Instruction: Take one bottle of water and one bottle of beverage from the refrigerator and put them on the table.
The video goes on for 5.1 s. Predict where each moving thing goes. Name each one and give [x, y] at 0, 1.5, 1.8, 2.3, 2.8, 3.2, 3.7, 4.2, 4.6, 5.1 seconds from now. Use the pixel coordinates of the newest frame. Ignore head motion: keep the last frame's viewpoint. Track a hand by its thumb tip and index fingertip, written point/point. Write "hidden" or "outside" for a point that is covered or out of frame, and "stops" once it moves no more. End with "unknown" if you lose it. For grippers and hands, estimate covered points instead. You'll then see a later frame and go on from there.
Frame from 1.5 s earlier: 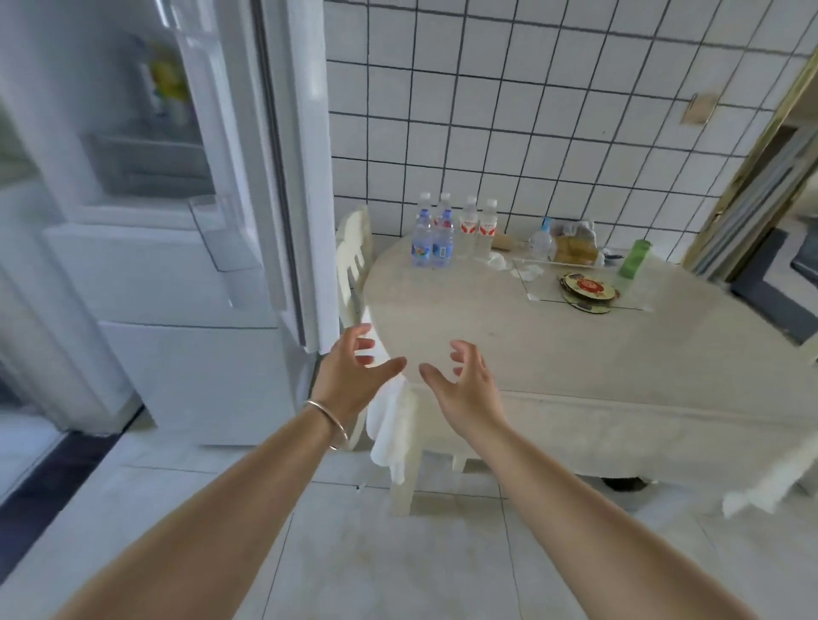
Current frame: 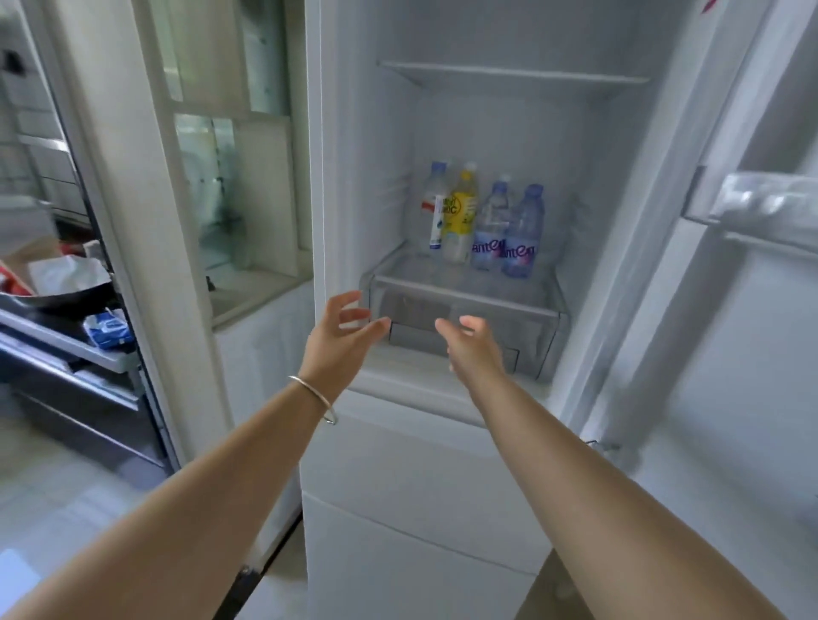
clear water bottle with blue cap and white label: [433, 211] [435, 203] [422, 202] [419, 190] [449, 361] outside hidden hidden outside outside
yellow beverage bottle: [460, 215] [461, 213] [449, 218] [459, 210] [505, 406] outside hidden hidden outside outside
left hand: [388, 314]/[365, 291] [445, 200]/[437, 206] [427, 199]/[424, 208] [431, 185]/[425, 197] [468, 338]/[479, 364] outside unknown
right hand: [432, 313]/[454, 313] [444, 195]/[463, 189] [430, 220]/[454, 201] [434, 209]/[462, 194] [481, 376]/[525, 384] outside unknown

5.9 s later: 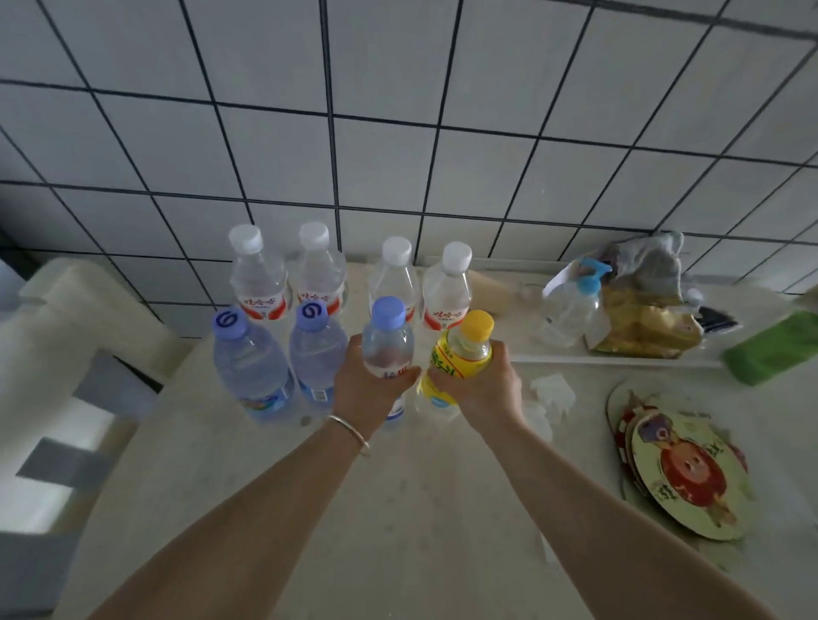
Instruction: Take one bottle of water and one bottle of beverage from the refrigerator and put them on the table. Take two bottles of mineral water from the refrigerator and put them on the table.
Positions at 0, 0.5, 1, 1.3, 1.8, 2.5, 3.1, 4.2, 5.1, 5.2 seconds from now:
left hand: [420, 368]/[380, 345] [424, 373]/[387, 339] [408, 439]/[371, 397] outside/[321, 555] unknown
right hand: [428, 368]/[470, 343] [425, 370]/[469, 341] [473, 440]/[515, 402] outside/[554, 555] unknown

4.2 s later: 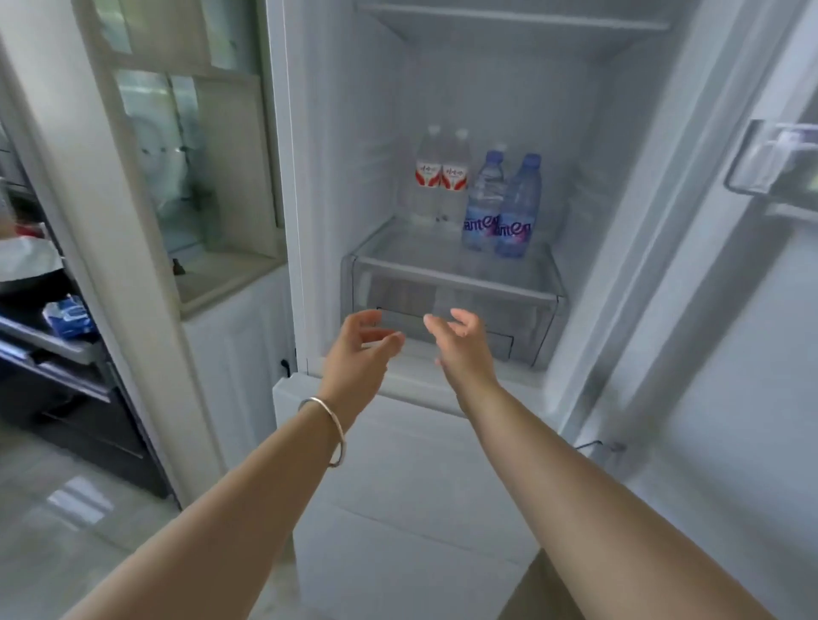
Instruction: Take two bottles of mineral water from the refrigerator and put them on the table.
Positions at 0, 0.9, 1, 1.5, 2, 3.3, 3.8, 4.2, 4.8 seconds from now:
blue Ganten mineral water bottle: [483, 203] [482, 194] [483, 193] [480, 196] [450, 204] hidden hidden hidden outside
blue Ganten mineral water bottle: [518, 210] [516, 201] [517, 200] [515, 201] [494, 213] hidden hidden hidden outside
left hand: [406, 339]/[389, 320] [485, 220]/[473, 203] [493, 216]/[477, 196] [496, 210]/[483, 202] [469, 204]/[453, 189] unknown
right hand: [424, 316]/[449, 308] [505, 224]/[525, 215] [503, 218]/[518, 214] [491, 215]/[522, 207] [469, 217]/[505, 214] unknown

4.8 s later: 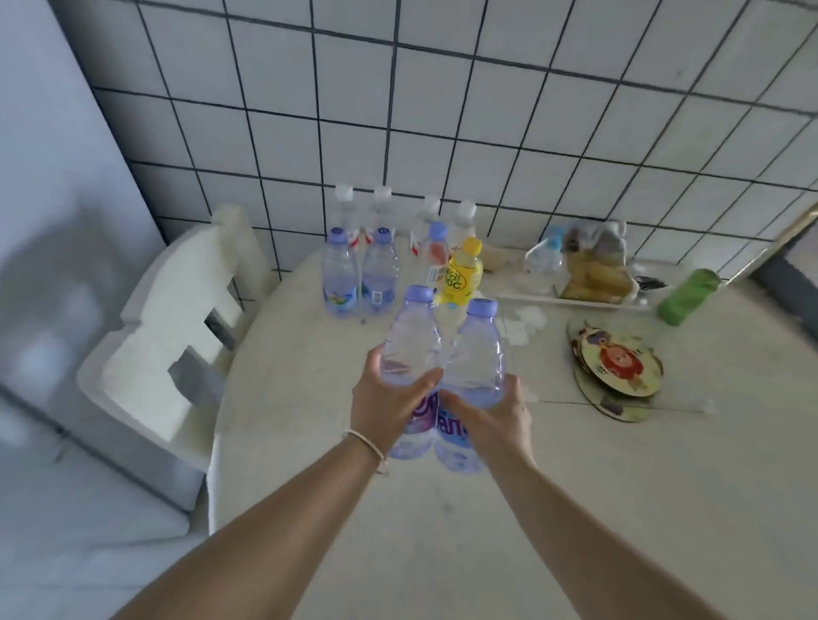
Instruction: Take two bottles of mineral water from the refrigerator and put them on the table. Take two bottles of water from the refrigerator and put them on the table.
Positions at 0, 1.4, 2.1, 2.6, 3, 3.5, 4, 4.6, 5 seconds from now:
blue Ganten mineral water bottle: [410, 372] [333, 295] [332, 304] [332, 304] [332, 304] hidden hidden hidden hidden
blue Ganten mineral water bottle: [470, 385] [375, 300] [370, 305] [370, 305] [370, 305] [370, 305] hidden hidden hidden
left hand: [445, 376]/[404, 351] [353, 309]/[343, 301] [354, 409]/[314, 369] outside outside unknown
right hand: [447, 395]/[484, 384] [352, 315]/[381, 298] [424, 418]/[452, 385] outside unknown

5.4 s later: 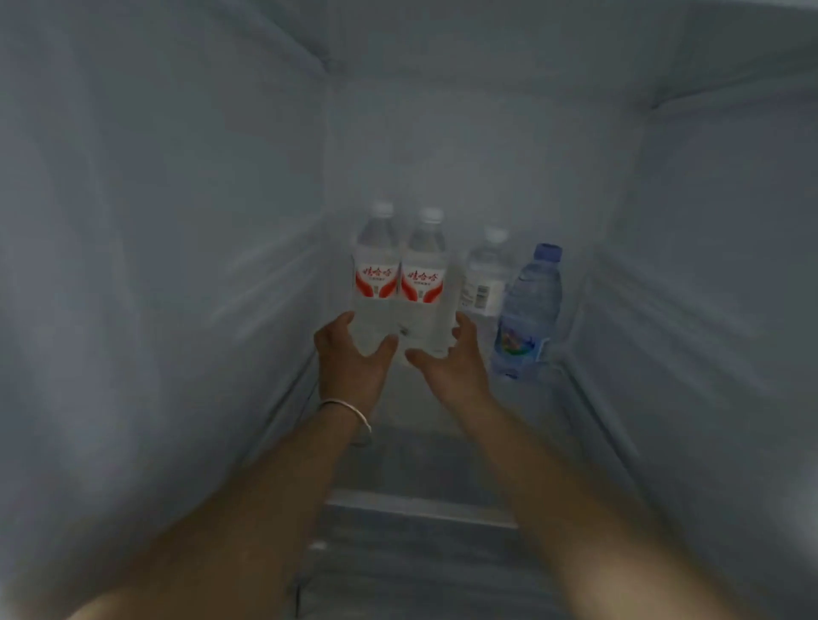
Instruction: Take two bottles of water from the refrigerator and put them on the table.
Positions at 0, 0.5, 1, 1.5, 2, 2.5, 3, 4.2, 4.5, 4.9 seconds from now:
Wahaha water bottle with red and white label: [376, 280] [377, 277] [375, 292] outside hidden hidden hidden outside outside outside
Wahaha water bottle with red and white label: [422, 284] [423, 283] [433, 296] outside hidden hidden hidden outside outside outside
left hand: [394, 337]/[353, 314] [398, 289]/[388, 282] [397, 303]/[379, 299] outside/[417, 611] unknown
right hand: [400, 352]/[441, 315] [390, 301]/[422, 277] [392, 318]/[434, 293] outside unknown

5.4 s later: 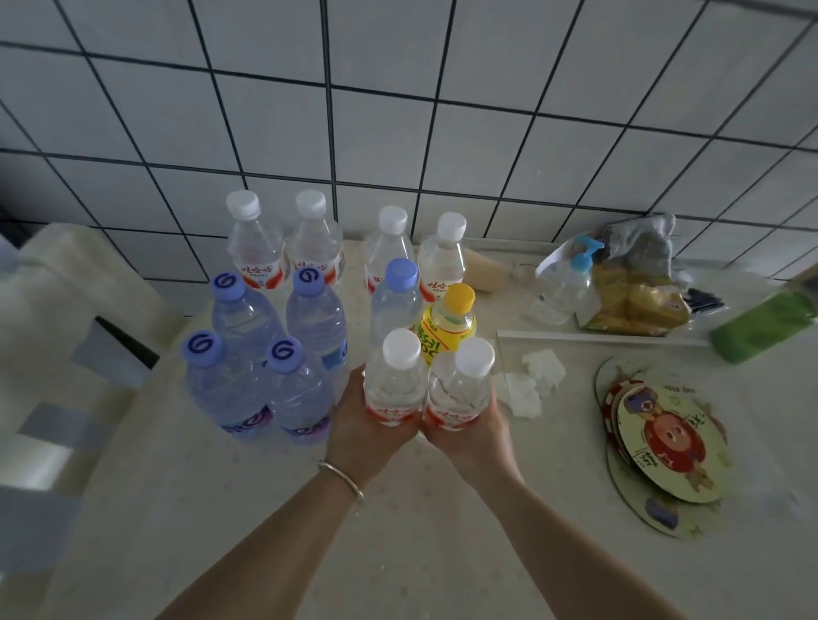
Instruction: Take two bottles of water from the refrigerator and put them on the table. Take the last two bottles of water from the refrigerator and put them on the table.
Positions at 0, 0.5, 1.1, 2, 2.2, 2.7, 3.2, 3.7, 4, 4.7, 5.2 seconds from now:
Wahaha water bottle with red and white label: [459, 394] [449, 409] [449, 409] [449, 409] [449, 409] hidden hidden hidden hidden hidden hidden
left hand: [425, 414]/[385, 373] [415, 511]/[352, 430] unknown
right hand: [414, 423]/[452, 381] [487, 537]/[535, 469] unknown

